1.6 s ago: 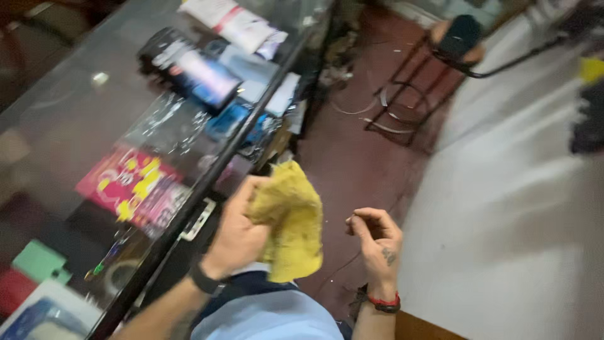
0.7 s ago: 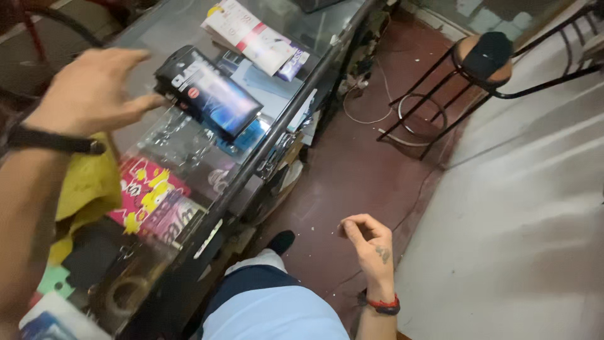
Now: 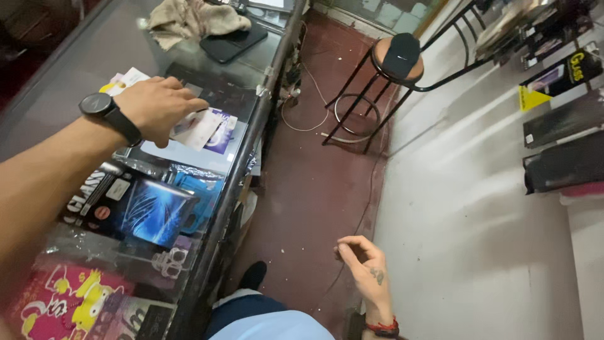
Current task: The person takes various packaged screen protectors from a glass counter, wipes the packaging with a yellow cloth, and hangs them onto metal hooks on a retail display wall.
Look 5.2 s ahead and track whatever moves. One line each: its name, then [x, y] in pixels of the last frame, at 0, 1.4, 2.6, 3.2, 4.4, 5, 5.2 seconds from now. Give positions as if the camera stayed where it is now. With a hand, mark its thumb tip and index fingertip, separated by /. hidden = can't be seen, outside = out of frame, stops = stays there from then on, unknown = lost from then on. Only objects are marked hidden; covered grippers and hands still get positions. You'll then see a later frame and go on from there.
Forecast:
white and red MC glass screen protector package: [184, 121] [420, 321] outside outside outside outside outside
left hand: [163, 141]/[207, 105] [409, 319]/[409, 271] outside/[382, 335] outside outside outside/[423, 336] outside
right hand: [342, 245]/[338, 245] [398, 334]/[408, 328] [420, 338]/[433, 329] outside/[442, 334] outside outside outside

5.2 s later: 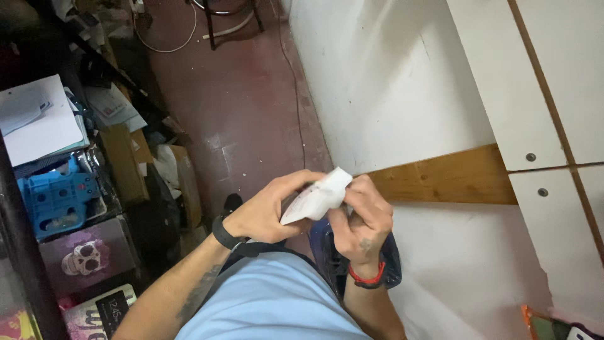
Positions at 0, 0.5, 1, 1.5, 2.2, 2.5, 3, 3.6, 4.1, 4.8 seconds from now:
white and red MC glass screen protector package: [314, 199] [305, 216] [296, 215] [295, 214] [292, 208] [291, 208] [290, 205] [290, 204] [287, 202] [277, 194]
clear screen protector sheet: hidden hidden hidden hidden [341, 171] [360, 161] [344, 150] [339, 165] hidden hidden
left hand: [310, 224]/[335, 178] [312, 228]/[333, 196] [289, 231]/[317, 221] [299, 235]/[322, 236] [289, 237]/[320, 224] [284, 235]/[317, 222] [287, 235]/[315, 218] [283, 234]/[316, 215] [286, 229]/[319, 213] [296, 209]/[317, 187]
right hand: [329, 194]/[327, 195] [331, 226]/[318, 222] [322, 230]/[307, 219] [339, 184]/[332, 170] [361, 149]/[354, 137] [398, 131]/[392, 123] [410, 133]/[408, 125] [354, 148]/[359, 137] [323, 168]/[321, 156] [304, 166]/[298, 159]

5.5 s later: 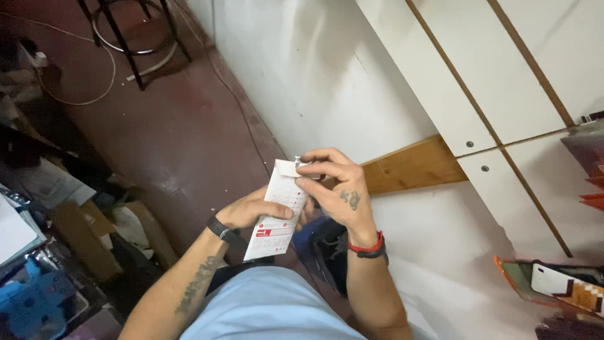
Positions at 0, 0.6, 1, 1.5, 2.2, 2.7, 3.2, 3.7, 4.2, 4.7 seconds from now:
white and red MC glass screen protector package: [279, 208] [283, 210] [278, 214] [279, 217] [274, 210] [276, 210] [301, 182] [321, 184] [342, 166] [347, 170]
left hand: [299, 216]/[310, 208] [308, 216]/[311, 213] [300, 219]/[311, 214] [293, 232]/[304, 221] [290, 220]/[302, 197] [286, 221]/[298, 196] [306, 198]/[287, 144] [334, 225]/[304, 149] [302, 220]/[306, 212] [317, 212]/[314, 199]
right hand: [297, 180]/[297, 172] [303, 177]/[302, 169] [296, 180]/[294, 171] [293, 193]/[289, 179] [296, 175]/[288, 168] [299, 179]/[293, 170] [324, 196]/[320, 174] [353, 168]/[351, 159] [391, 142]/[389, 134] [392, 151]/[397, 134]

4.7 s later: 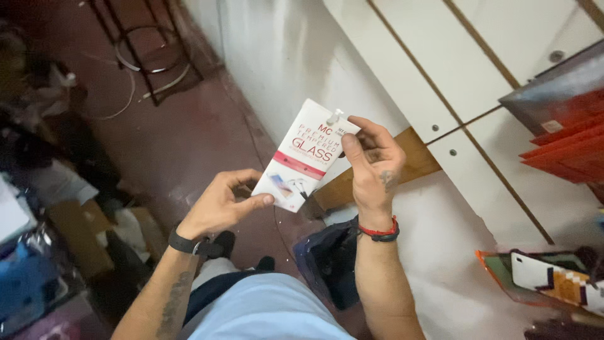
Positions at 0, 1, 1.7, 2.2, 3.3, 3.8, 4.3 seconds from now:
white and red MC glass screen protector package: [304, 157] outside hidden outside outside outside outside
left hand: [275, 198]/[275, 188] outside unknown
right hand: [345, 136]/[351, 120] outside unknown

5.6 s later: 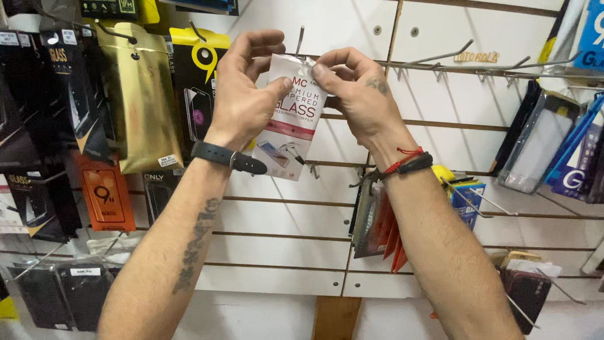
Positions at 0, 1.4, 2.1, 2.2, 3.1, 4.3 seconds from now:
white and red MC glass screen protector package: [291, 120] [292, 111] [305, 114] [303, 113] hidden hidden
left hand: [288, 83]/[283, 37] [283, 71]/[293, 43] [290, 82]/[290, 56] [282, 86]/[284, 54] outside outside
right hand: [314, 69]/[320, 67] [314, 92]/[308, 73] [273, 331]/[269, 320] outside/[269, 332] outside unknown

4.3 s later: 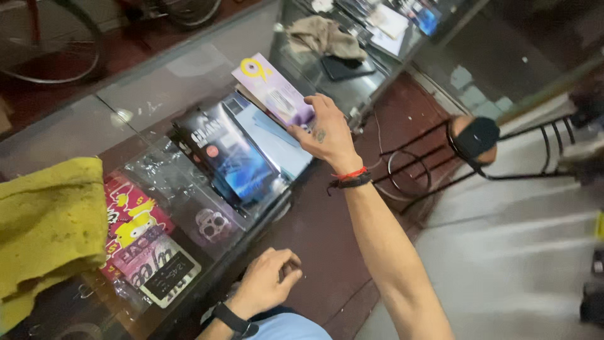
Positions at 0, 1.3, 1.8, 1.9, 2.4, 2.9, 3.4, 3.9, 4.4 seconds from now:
purple and yellow screen protector package: [274, 93] [376, 212] [395, 246] [382, 244] [376, 285] [374, 301] [375, 311] [368, 313] [369, 309]
left hand: [298, 273]/[297, 270] [337, 216]/[335, 195] [418, 293]/[388, 214] [409, 286]/[392, 227] [363, 301]/[413, 280] [371, 312]/[414, 313] [374, 339]/outside [365, 339]/outside [372, 336]/outside
right hand: [290, 128]/[305, 102] [385, 249]/[371, 222] [355, 283]/[367, 259] [342, 294]/[350, 267] [401, 317]/[423, 303] outside/[416, 326] outside outside outside

